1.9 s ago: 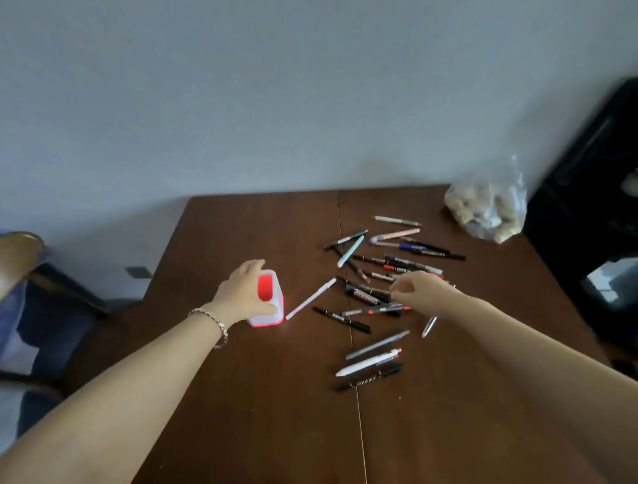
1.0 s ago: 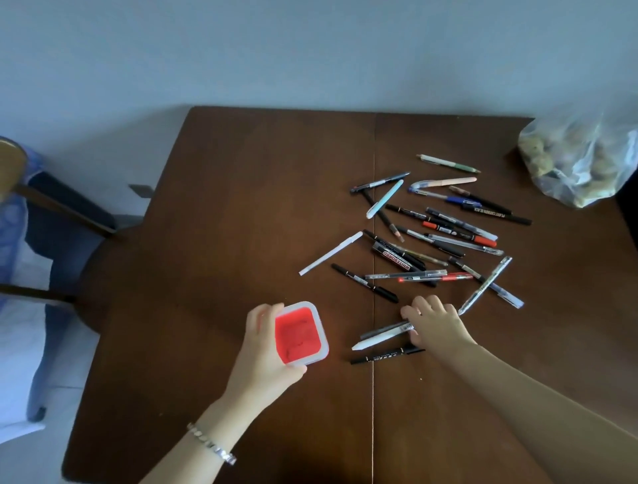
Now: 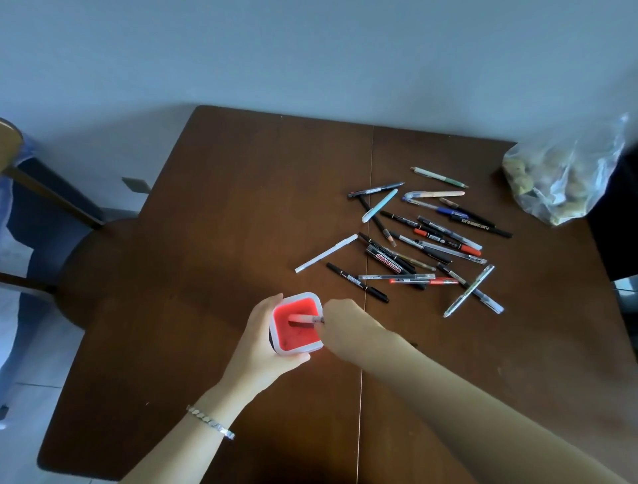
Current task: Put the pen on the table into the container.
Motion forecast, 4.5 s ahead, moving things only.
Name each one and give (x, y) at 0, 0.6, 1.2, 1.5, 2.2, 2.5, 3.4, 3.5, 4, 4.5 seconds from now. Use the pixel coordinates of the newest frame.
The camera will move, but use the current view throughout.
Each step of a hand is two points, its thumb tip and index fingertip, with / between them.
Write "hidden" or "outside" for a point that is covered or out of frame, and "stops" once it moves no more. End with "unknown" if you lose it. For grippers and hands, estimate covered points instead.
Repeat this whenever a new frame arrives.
red and white pen container: (297, 324) (300, 325) (298, 324) (298, 325) (325, 328) (422, 334) (464, 345) (464, 345) (464, 345) (437, 349)
white and gray pen pair: (307, 319) (318, 330) stops
pair of slim black markers: (374, 353) (370, 354) (355, 295) (376, 298) (448, 343) stops
red and clear gel pen pair: (410, 279) (410, 279) (410, 279) (410, 279) (410, 279) (410, 279) (405, 301) (406, 302) (377, 313) (416, 300)
left hand: (310, 354)/(286, 295) (310, 353)/(288, 296) (310, 352)/(288, 294) (309, 353)/(287, 294) (338, 357)/(320, 293) (424, 368)/(417, 290) (389, 301)/(392, 287) (399, 304)/(399, 289) (376, 324)/(374, 321) (456, 313)/(457, 302)
right hand: (322, 318)/(330, 332) (393, 384)/(393, 365) (382, 308)/(372, 291) (388, 315)/(377, 321) (370, 342)/(359, 298) (411, 374)/(429, 304) (455, 372)/(471, 325) (454, 374)/(473, 324) (453, 377)/(476, 323) (420, 379)/(440, 323)

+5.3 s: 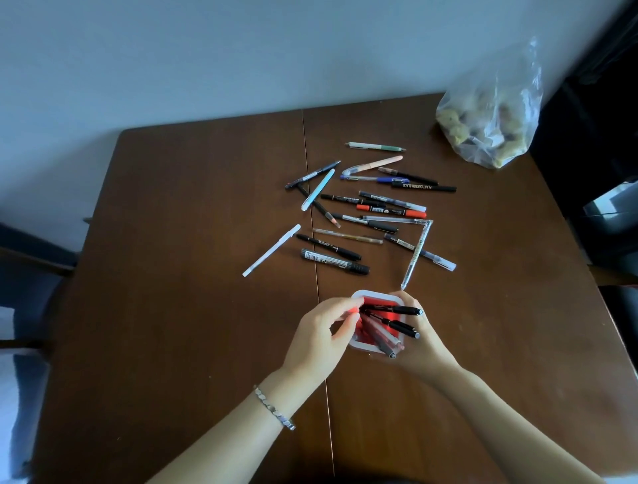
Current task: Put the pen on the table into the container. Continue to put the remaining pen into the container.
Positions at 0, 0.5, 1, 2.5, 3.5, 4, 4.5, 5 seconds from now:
red and white pen container: (378, 322) (378, 319) (379, 320) (377, 319) (359, 300) (360, 301) (365, 305) (365, 305)
thick and thin black marker pair: (332, 255) (332, 255) (324, 278) (361, 300) (361, 300) (361, 300) (361, 300) hidden
white and gold gel pen pair: (271, 250) (271, 250) (271, 250) (271, 250) (341, 235) (288, 238) (339, 259) (364, 269)
left hand: (357, 314)/(363, 289) (334, 260)/(338, 234) (320, 290)/(319, 289) (356, 282)/(365, 263) (338, 234)/(342, 230) (303, 242)/(304, 231) (339, 276)/(355, 279) (364, 285)/(376, 294)
right hand: (368, 358)/(381, 298) (373, 353)/(382, 296) (374, 351)/(382, 295) (374, 350)/(393, 287) (362, 335)/(375, 272) (362, 334)/(376, 272) (384, 236)/(396, 194) (394, 245)/(389, 229)

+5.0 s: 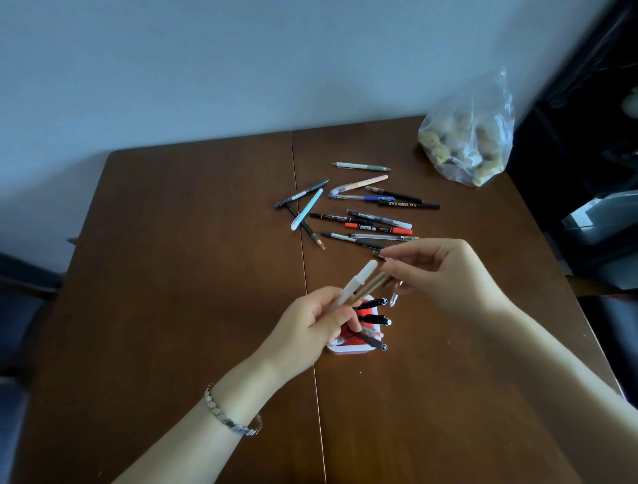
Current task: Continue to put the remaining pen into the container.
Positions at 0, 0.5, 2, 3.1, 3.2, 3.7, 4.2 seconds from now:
red and white pen container: (354, 327) (351, 325) (326, 297) stops
white and gold gel pen pair: (352, 289) (393, 285) (327, 290) stops
pair of translucent pens: (405, 268) (405, 268) (407, 257) (403, 255) (380, 257) (358, 277) (344, 292)
left hand: (353, 305)/(364, 313) (352, 338)/(328, 265) (334, 319)/(320, 273) stops
right hand: (380, 266)/(375, 251) (415, 278)/(412, 271) (411, 267)/(414, 256) (403, 232)/(407, 227) (376, 241)/(375, 238) (345, 279)/(354, 236) (388, 247)/(383, 234)

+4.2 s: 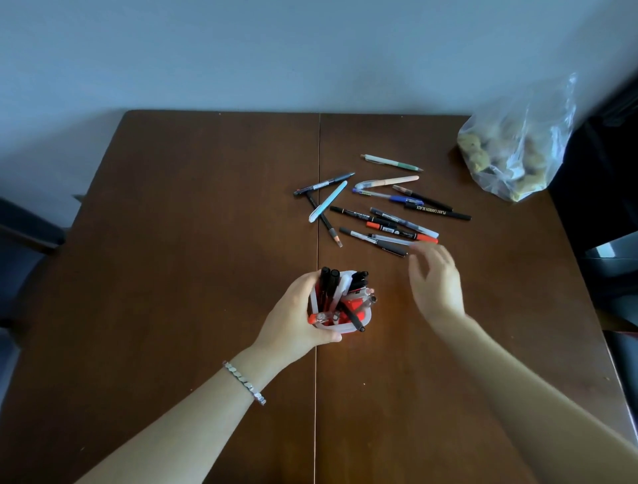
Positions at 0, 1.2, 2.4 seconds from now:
black and clear pen pair: (387, 242) (441, 281) (343, 293)
left hand: (345, 331)/(335, 277) (355, 337)/(335, 257) (339, 326)/(316, 253)
right hand: (415, 257)/(411, 242) (450, 300)/(443, 300) (360, 259)/(360, 241)

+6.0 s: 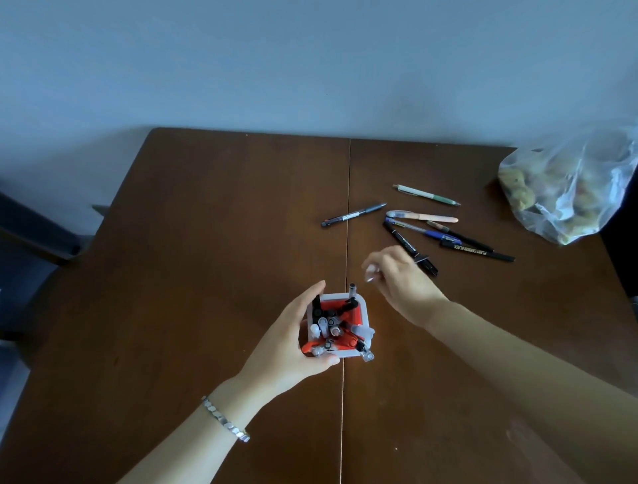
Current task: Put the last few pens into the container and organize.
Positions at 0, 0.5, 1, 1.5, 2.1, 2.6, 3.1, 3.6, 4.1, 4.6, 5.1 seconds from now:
red and white pen container: (337, 325) (338, 328) (335, 330) (336, 329) (458, 319) (496, 300) (458, 274) (460, 274) (464, 277) (467, 280) (474, 280)
light blue pen and dark pencil pair: (374, 271) (374, 287) (347, 308) (342, 308) hidden hidden hidden hidden hidden hidden hidden
black marker and dark blue pen pair: (354, 215) (354, 215) (354, 215) (354, 215) (354, 215) (354, 215) (346, 216) (321, 194) (451, 205) (452, 248) (501, 260)
left hand: (342, 355)/(331, 286) (340, 356)/(329, 290) (340, 357)/(326, 292) (337, 358)/(322, 284) (391, 306)/(398, 254) (411, 265)/(414, 256) (339, 221)/(329, 222) (332, 185)/(335, 188) (471, 176)/(489, 171) (474, 248)/(492, 204) (495, 284)/(493, 241)
right hand: (375, 270)/(364, 264) (385, 257)/(389, 238) (376, 295)/(359, 284) (341, 353)/(377, 284) (452, 358)/(469, 286) (489, 339)/(509, 274) (453, 313)/(468, 251) (452, 313)/(469, 248) (457, 305)/(472, 249) (464, 303)/(468, 249) (449, 304)/(466, 250)

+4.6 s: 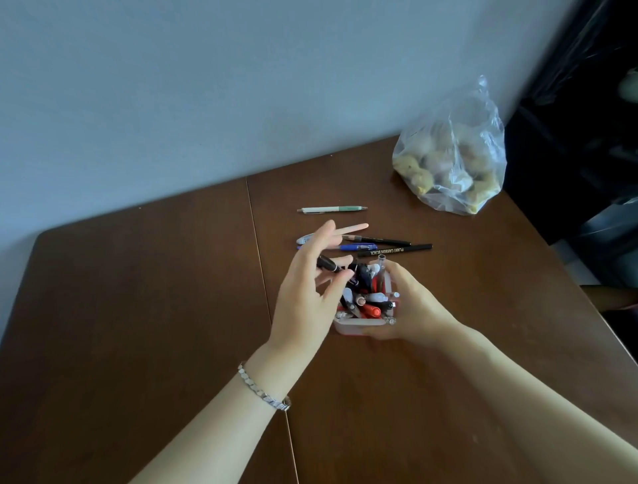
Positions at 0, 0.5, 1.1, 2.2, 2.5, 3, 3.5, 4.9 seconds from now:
red and white pen container: (365, 299) (374, 296) (455, 291) (458, 291) (448, 302) (411, 337) (405, 336) (403, 334)
black marker and dark blue pen pair: (339, 271) (394, 266) (457, 259) hidden hidden hidden hidden hidden
blue pen and black pen pair: (367, 248) (367, 248) (367, 248) (379, 260) (326, 273) (365, 298) (358, 313) (386, 324)
left hand: (351, 270)/(342, 224) (379, 303)/(372, 253) (335, 249)/(340, 238) (380, 274)/(376, 276) (341, 274)/(350, 261) (387, 307)/(398, 298) (384, 309)/(353, 258) (388, 332)/(392, 287)
right hand: (360, 332)/(365, 263) (355, 332)/(360, 265) (450, 330)/(469, 265) (449, 333)/(472, 262) (441, 344)/(453, 269) (403, 376)/(407, 301) (405, 379)/(408, 298) (402, 375)/(410, 299)

